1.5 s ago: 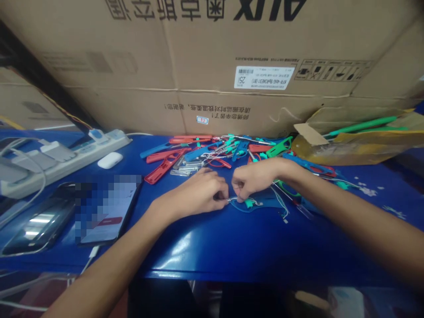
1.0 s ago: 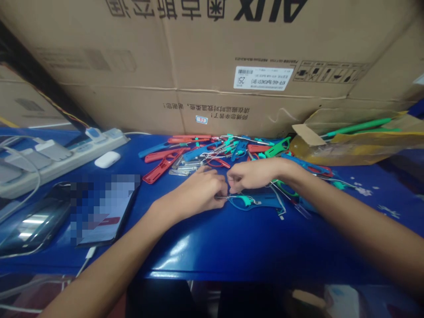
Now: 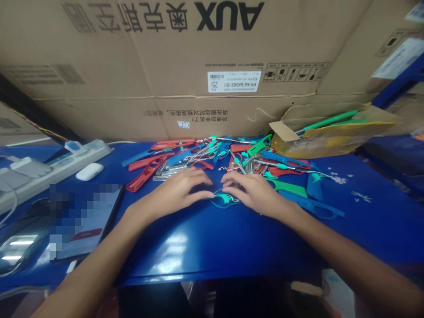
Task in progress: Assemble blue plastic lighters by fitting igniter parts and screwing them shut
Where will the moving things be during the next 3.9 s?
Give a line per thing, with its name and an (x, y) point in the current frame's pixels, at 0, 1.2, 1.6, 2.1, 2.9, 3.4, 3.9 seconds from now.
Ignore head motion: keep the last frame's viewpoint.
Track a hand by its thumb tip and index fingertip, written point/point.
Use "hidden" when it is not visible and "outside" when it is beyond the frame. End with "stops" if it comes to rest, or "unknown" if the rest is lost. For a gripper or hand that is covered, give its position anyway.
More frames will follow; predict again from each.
clear lighter gas tank: hidden hidden hidden hidden (192, 155) (219, 166) (217, 169)
small white valve lever: hidden hidden hidden hidden (283, 151) (232, 175) (236, 168)
left hand: (215, 198)/(215, 190) (200, 170)/(199, 170) (235, 180)/(232, 173) (229, 167)/(226, 169) (205, 153)/(211, 141) (225, 168)/(235, 162) (228, 170)/(231, 169)
right hand: (225, 189)/(221, 185) (329, 167)/(339, 175) (344, 169)/(348, 176) (328, 167)/(332, 168) (283, 152)/(287, 155) (234, 177)/(236, 177) (239, 170)/(240, 170)

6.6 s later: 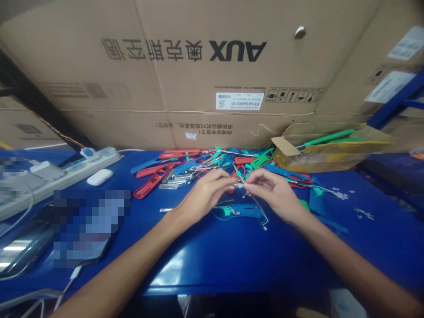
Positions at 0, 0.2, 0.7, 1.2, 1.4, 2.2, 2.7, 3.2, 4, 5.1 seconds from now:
clear lighter gas tank: (237, 185) (240, 187) (241, 190) (240, 186) (240, 187) (244, 185) (252, 195) (250, 199) (249, 199) (242, 199)
small white valve lever: (243, 185) (246, 187) (246, 191) (244, 186) (244, 187) (239, 185) (240, 195) (236, 199) (236, 199) (233, 198)
left hand: (233, 189)/(242, 183) (236, 189)/(243, 185) (230, 190)/(239, 189) (232, 187)/(239, 183) (234, 189)/(240, 186) (236, 188)/(241, 187) (233, 203)/(234, 203) (232, 202)/(232, 203) (232, 201)/(232, 203) (231, 201)/(229, 206)
right hand: (246, 186)/(249, 185) (248, 188)/(250, 186) (249, 191)/(257, 198) (249, 190)/(253, 196) (250, 189)/(253, 195) (241, 188)/(237, 184) (246, 200)/(240, 198) (242, 203)/(239, 201) (242, 203)/(238, 200) (239, 203)/(233, 200)

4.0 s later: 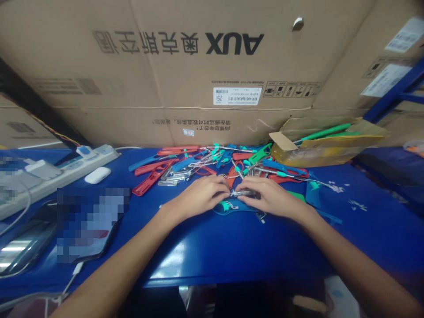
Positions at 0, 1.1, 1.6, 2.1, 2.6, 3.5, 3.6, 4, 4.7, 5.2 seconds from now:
blue lighter body with metal tube and green trigger: (226, 206) (224, 207) (218, 208) (218, 209) (221, 208) (220, 200) (220, 200) (219, 200) (215, 210) (232, 229)
clear lighter gas tank: (246, 193) (240, 193) (238, 200) (238, 204) (242, 204) (235, 198) (235, 198) hidden hidden (255, 223)
small white valve lever: (234, 193) (231, 193) (227, 199) (229, 204) (231, 206) (229, 199) (229, 199) (228, 198) (225, 206) (244, 225)
left hand: (230, 195)/(230, 198) (229, 196)/(228, 200) (207, 219)/(210, 198) (211, 220)/(210, 202) (220, 218)/(218, 206) (215, 206)/(216, 195) (215, 206)/(217, 195) (203, 198)/(204, 191) (197, 213)/(202, 209) (210, 230)/(214, 231)
right hand: (240, 198)/(236, 195) (237, 198)/(231, 194) (233, 202)/(226, 199) (237, 206)/(230, 204) (239, 208)/(233, 205) (238, 203)/(232, 203) (238, 202)/(231, 203) (237, 200)/(231, 202) (234, 206)/(227, 210) (281, 196)/(279, 189)

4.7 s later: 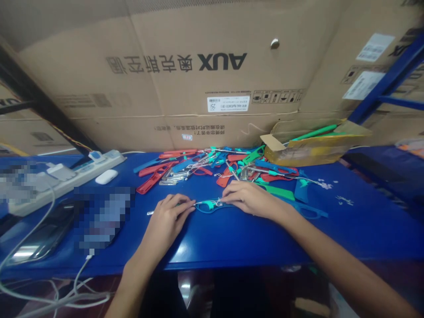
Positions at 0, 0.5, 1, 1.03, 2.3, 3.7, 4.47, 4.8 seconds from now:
blue lighter body with metal tube and green trigger: (209, 205) (224, 221) (221, 222) (220, 223) (223, 227) (221, 222) stops
blue lighter cover shell: (305, 209) (305, 209) (289, 208) (289, 208) (225, 217) (224, 212) (222, 214) (220, 213)
small white valve lever: (219, 202) (235, 217) (231, 219) (231, 219) hidden hidden hidden hidden
left hand: (193, 208)/(198, 205) (205, 222)/(208, 224) (201, 224)/(204, 225) (201, 224)/(204, 225) (216, 254)/(216, 222) (201, 222)/(207, 216) stops
right hand: (227, 202)/(221, 205) (270, 192)/(270, 186) (268, 194)/(269, 187) (268, 194)/(269, 187) (253, 209)/(260, 195) (249, 222)/(252, 203) (248, 222)/(247, 208) (247, 222)/(246, 210)

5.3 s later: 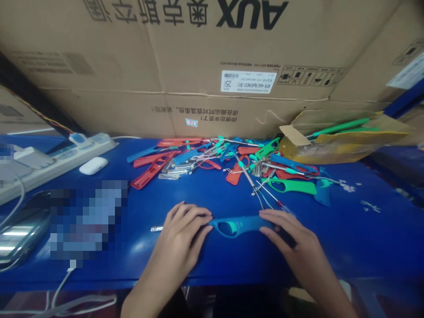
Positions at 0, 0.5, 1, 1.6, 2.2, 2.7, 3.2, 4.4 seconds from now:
blue lighter body with metal tube and green trigger: (231, 228) (224, 227) (220, 225) (234, 257) (240, 275) (261, 269) (264, 283) (214, 145)
blue lighter cover shell: (242, 224) (236, 223) (228, 227) (246, 264) (253, 307) (259, 282) (262, 294) (213, 159)
left hand: (209, 225)/(215, 224) (204, 221)/(208, 218) (201, 230)/(193, 209) (225, 250)/(249, 248) (248, 267)/(261, 278) (276, 281)/(263, 262) (274, 287)/(263, 260) (218, 134)/(231, 139)
right hand: (263, 226)/(258, 218) (255, 231)/(249, 216) (240, 235)/(229, 222) (245, 275)/(233, 247) (324, 242)/(288, 228) (279, 225)/(255, 231) (273, 255)/(253, 262) (327, 162)/(322, 165)

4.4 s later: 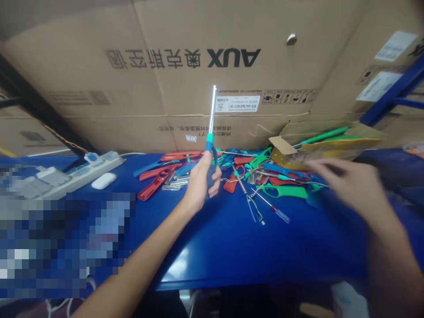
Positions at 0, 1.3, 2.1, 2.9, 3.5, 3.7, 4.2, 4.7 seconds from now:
blue lighter body with metal tube and green trigger: (211, 159) (223, 170) (210, 167) (210, 170) (208, 170) (210, 170) (210, 172) (206, 170)
blue lighter cover shell: (211, 171) (222, 181) (212, 180) (217, 185) (214, 184) (216, 185) (216, 185) (213, 184)
tiny metal screw: hidden (355, 209) (233, 174) (225, 200) (223, 202) (223, 203) (223, 202) hidden
left hand: (213, 150)/(225, 153) (227, 161)/(235, 168) (213, 158)/(223, 163) (210, 162)/(225, 171) (206, 163)/(221, 175) (208, 164)/(222, 173) (209, 164)/(222, 177) (205, 159)/(219, 163)
right hand: (309, 169)/(308, 171) (355, 208)/(360, 215) (233, 178)/(235, 177) (233, 199)/(226, 203) (229, 202)/(222, 203) (226, 203)/(224, 203) (229, 203)/(221, 205) (235, 199)/(230, 183)

